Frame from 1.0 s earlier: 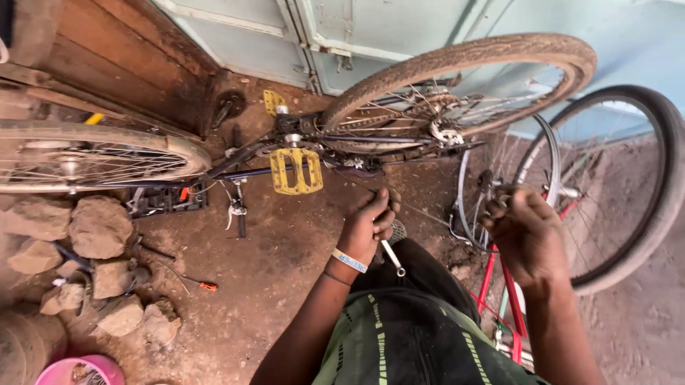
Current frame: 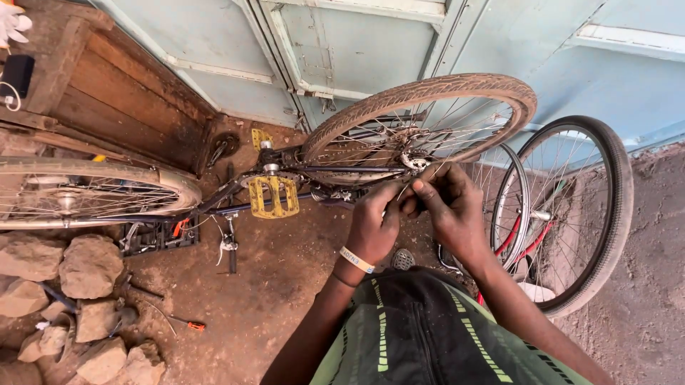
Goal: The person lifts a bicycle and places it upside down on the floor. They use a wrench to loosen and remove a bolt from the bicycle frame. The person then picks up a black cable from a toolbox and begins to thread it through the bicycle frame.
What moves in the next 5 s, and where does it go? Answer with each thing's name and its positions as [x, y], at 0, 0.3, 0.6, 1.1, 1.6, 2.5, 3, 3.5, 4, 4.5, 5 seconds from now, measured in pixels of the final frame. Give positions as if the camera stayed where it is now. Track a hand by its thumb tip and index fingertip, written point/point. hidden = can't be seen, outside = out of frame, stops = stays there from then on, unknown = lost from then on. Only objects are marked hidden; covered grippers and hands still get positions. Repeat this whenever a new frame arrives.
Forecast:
thin black bicycle cable: [410, 187] [409, 183] [401, 181] [395, 176] [401, 170] [399, 188] [393, 203] [396, 205] [397, 213] [397, 215] [388, 219]
left hand: [397, 194]/[413, 193] [392, 195]/[400, 198] [387, 193]/[396, 197] [383, 186]/[392, 192] [380, 184]/[386, 187] [384, 196]/[392, 193] [386, 209]/[389, 206] [384, 207]/[389, 208] [385, 215]/[387, 213] [388, 222]/[384, 218] [385, 224]/[378, 218]
right hand: [415, 182]/[418, 186] [426, 175]/[439, 174] [413, 167]/[430, 166] [402, 168]/[413, 170] [417, 157]/[413, 168] [410, 195]/[410, 194] [399, 201]/[400, 205] [403, 207]/[403, 209] [404, 211]/[404, 218] [405, 219]/[406, 221] [397, 220]/[398, 212]

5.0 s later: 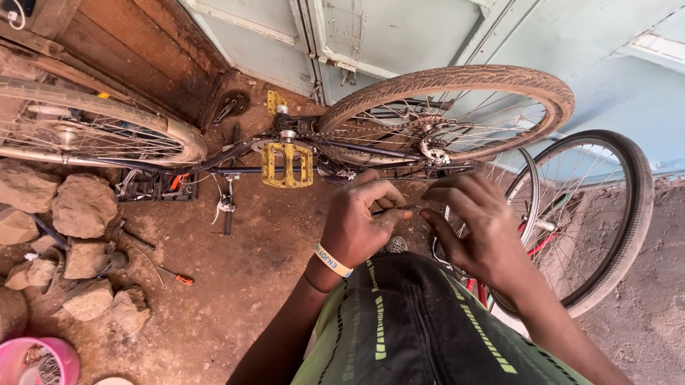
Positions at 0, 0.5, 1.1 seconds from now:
thin black bicycle cable: [415, 209] [416, 210] [417, 225]
left hand: [410, 213]/[405, 206] [411, 212]/[411, 209] [411, 226]/[412, 229]
right hand: [426, 211]/[429, 204] [424, 217]/[426, 215] [431, 235]/[426, 234]

